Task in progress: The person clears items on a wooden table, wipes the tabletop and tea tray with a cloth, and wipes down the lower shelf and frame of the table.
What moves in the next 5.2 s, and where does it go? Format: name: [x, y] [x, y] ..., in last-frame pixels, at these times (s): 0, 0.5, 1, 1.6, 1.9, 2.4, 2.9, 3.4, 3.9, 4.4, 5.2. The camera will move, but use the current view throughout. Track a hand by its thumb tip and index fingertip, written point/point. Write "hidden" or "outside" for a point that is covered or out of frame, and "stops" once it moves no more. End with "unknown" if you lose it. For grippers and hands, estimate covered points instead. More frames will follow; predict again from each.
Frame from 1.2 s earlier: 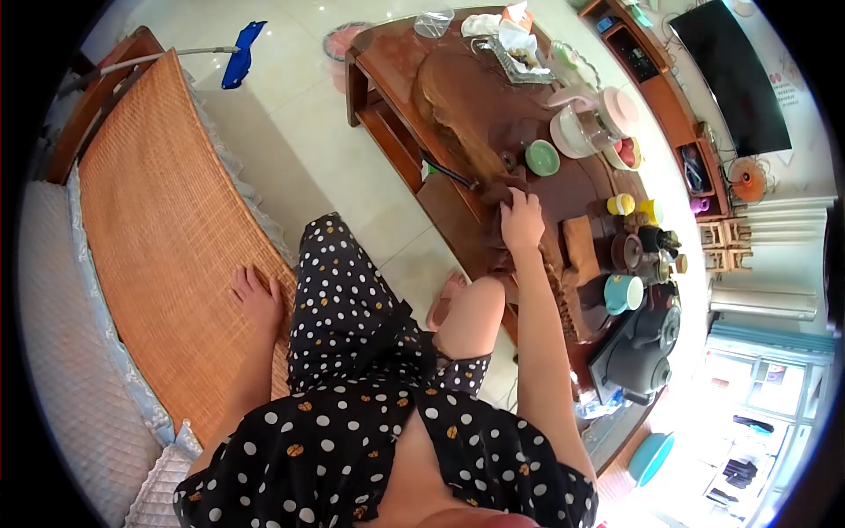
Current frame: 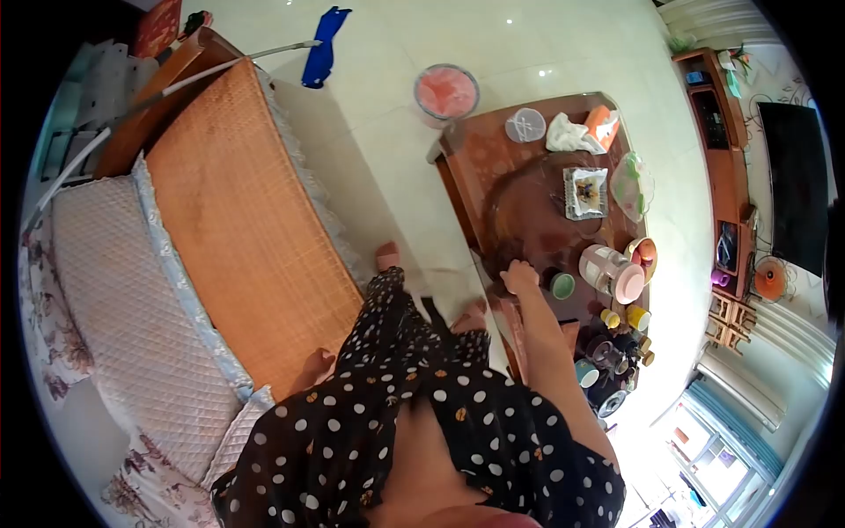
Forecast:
dark brown cloth: [507, 260] [469, 214] [460, 118] [452, 19] [469, 46] [506, 31] [527, 76] [539, 120] [511, 131] [513, 158] [499, 129]
left hand: [333, 356]/[326, 351] [300, 170]/[298, 171] [257, 139]/[259, 146] outside outside outside outside [512, 19]/[514, 24] [514, 21]/[517, 28] [522, 21]/[525, 30] [510, 28]/[513, 34]
right hand: [500, 272]/[516, 264] [469, 225]/[488, 219] [451, 114]/[465, 133] [441, 17]/[454, 34] [473, 31]/[476, 57] [510, 27]/[520, 49] [538, 78]/[532, 94] [554, 123]/[561, 136] [511, 134]/[522, 141] [543, 166]/[549, 180] [507, 133]/[505, 145]

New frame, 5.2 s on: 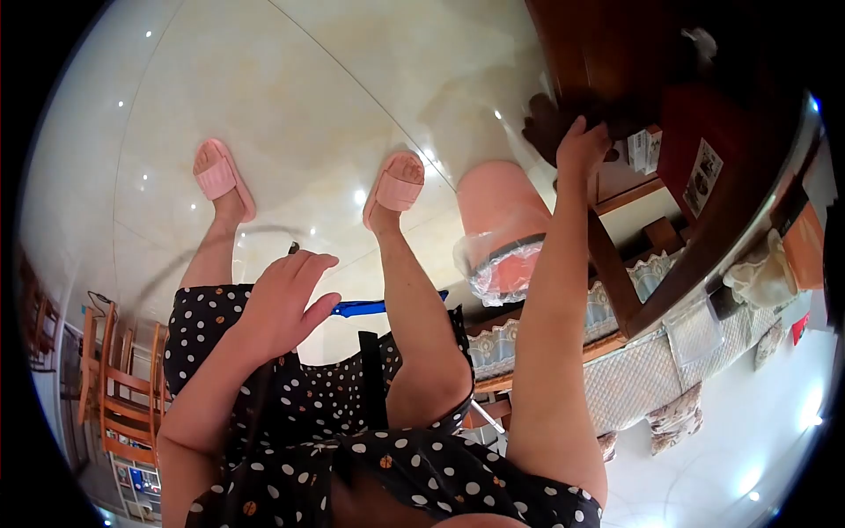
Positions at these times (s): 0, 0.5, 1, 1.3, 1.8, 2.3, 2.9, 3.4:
dark brown cloth: [560, 121] [575, 183] [617, 104] [614, 108] [368, 103] [507, 159] [609, 121] [371, 162]
left hand: [333, 299]/[331, 263] [334, 298]/[333, 262] [328, 296]/[329, 257] [325, 295]/[326, 253] [312, 278]/[308, 249] [243, 288]/[237, 266] [282, 304]/[281, 272] [276, 291]/[269, 270]
right hand: [579, 118]/[601, 124] [597, 168]/[603, 186] [654, 105]/[672, 134] [648, 87]/[652, 104] [386, 96]/[417, 68] [553, 169]/[577, 171] [624, 89]/[645, 108] [384, 137]/[391, 148]

